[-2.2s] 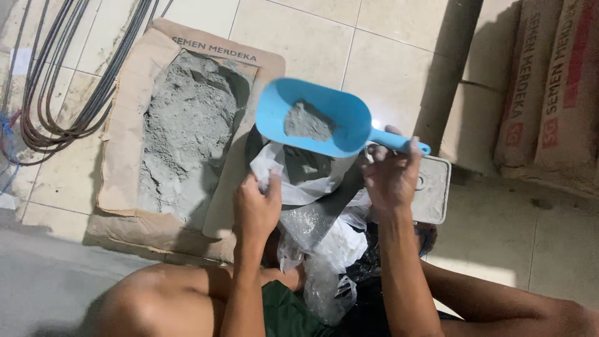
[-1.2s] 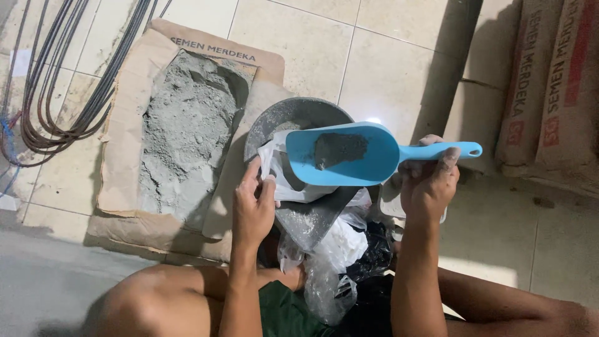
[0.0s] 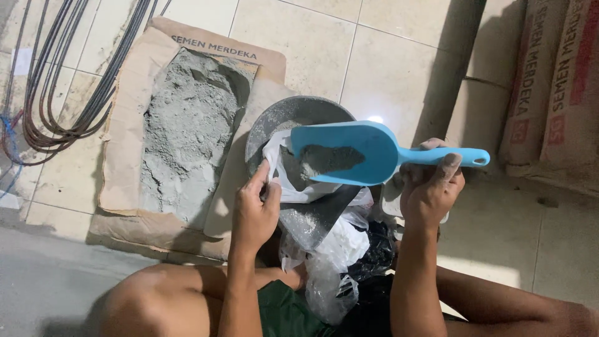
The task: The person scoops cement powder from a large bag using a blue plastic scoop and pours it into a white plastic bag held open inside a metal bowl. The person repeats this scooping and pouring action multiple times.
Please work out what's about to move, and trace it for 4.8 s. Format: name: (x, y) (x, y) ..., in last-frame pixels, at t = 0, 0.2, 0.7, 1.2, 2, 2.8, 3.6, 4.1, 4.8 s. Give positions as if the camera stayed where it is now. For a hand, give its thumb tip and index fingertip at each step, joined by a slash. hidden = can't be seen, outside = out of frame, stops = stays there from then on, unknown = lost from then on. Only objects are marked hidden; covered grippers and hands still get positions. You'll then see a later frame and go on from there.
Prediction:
blue plastic scoop: (365, 154) (362, 152) (349, 136) (350, 133) (330, 124) (327, 158) (331, 154) (316, 153) (330, 158)
left hand: (274, 185)/(270, 164) (266, 175)/(250, 167) (338, 206)/(334, 200) (335, 208)/(334, 209) (279, 177)/(278, 174) (278, 179)/(281, 166) (278, 184)/(280, 168) (282, 182)/(288, 166) (277, 179)/(279, 160)
right hand: (461, 158)/(422, 147) (458, 154)/(420, 144) (439, 104)/(399, 107) (419, 74)/(382, 87) (363, 55)/(340, 80) (361, 148)/(359, 161) (348, 147)/(359, 161) (326, 163)/(327, 162) (357, 187)/(345, 171)

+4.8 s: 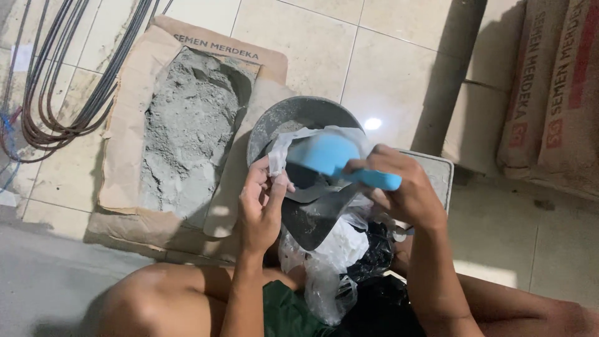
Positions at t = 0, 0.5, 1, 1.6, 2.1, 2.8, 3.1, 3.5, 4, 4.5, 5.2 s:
blue plastic scoop: (332, 157) (334, 162) (345, 147) (351, 144) (354, 94) (191, 103) (194, 103) (209, 101) (234, 81) (293, 95) (317, 65)
left hand: (281, 177)/(283, 159) (281, 180)/(284, 160) (272, 178)/(279, 164) (271, 171)/(271, 180) (334, 213)/(324, 210) (298, 167)/(298, 186) (277, 168)/(284, 182) (278, 169)/(285, 177) (283, 171)/(290, 176) (280, 173)/(282, 161) (279, 174)/(285, 191)
right hand: (359, 185)/(348, 170) (367, 163)/(355, 157) (370, 158)/(365, 151) (387, 143)/(381, 144) (456, 67)/(421, 59) (198, 84)/(207, 103) (203, 76)/(209, 96) (229, 62)/(226, 79) (304, 67)/(289, 72) (375, 118)/(355, 107) (396, 113)/(377, 97)

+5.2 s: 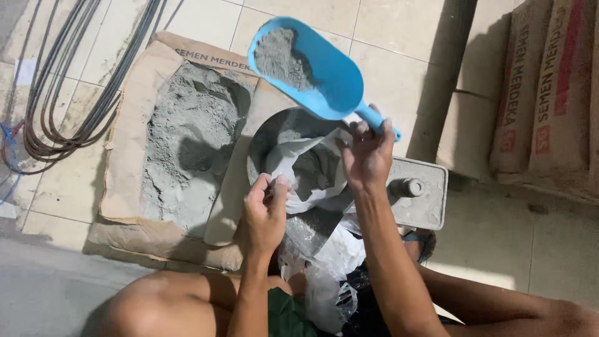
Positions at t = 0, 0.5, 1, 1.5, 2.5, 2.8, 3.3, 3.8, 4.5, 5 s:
blue plastic scoop: (316, 75) (299, 111) (308, 126) (302, 120) (357, 136) (364, 162) (366, 173) (362, 173) (351, 147) (331, 132)
white plastic bag: (311, 170) (305, 177) (302, 178) (301, 177) (306, 179) (298, 183) (297, 174) (297, 173) (304, 174) (307, 173)
left hand: (281, 180)/(286, 196) (296, 167)/(276, 160) (288, 190)/(254, 175) (298, 194)/(277, 218) (280, 193)/(275, 216) (283, 199)/(275, 227) (281, 192)/(277, 225) (289, 195)/(285, 217) (284, 153)/(278, 156) (348, 210)/(328, 180)
right hand: (392, 120)/(373, 105) (387, 149)/(367, 134) (388, 160)/(369, 145) (382, 154)/(365, 140) (444, 161)/(423, 149) (457, 163)/(430, 153) (450, 161)/(424, 158) (446, 166)/(419, 164) (431, 112)/(403, 114) (385, 71)/(358, 85)

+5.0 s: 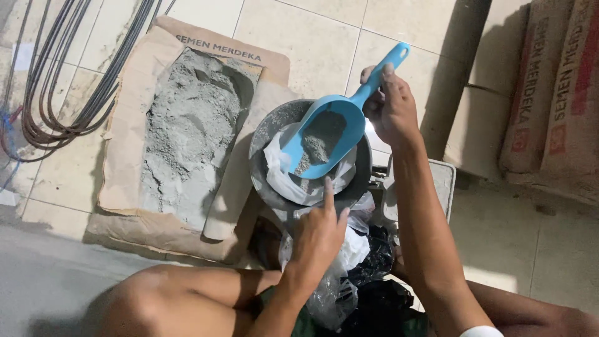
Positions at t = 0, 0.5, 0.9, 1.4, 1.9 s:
left hand: (348, 210)/(329, 177) (344, 207)/(339, 208) (310, 170)/(266, 158) (287, 180)/(290, 165) (283, 177)/(284, 183)
right hand: (392, 66)/(363, 81) (358, 56)/(339, 81) (350, 48)/(331, 75) (335, 55)/(321, 84) (373, 91)/(371, 109)

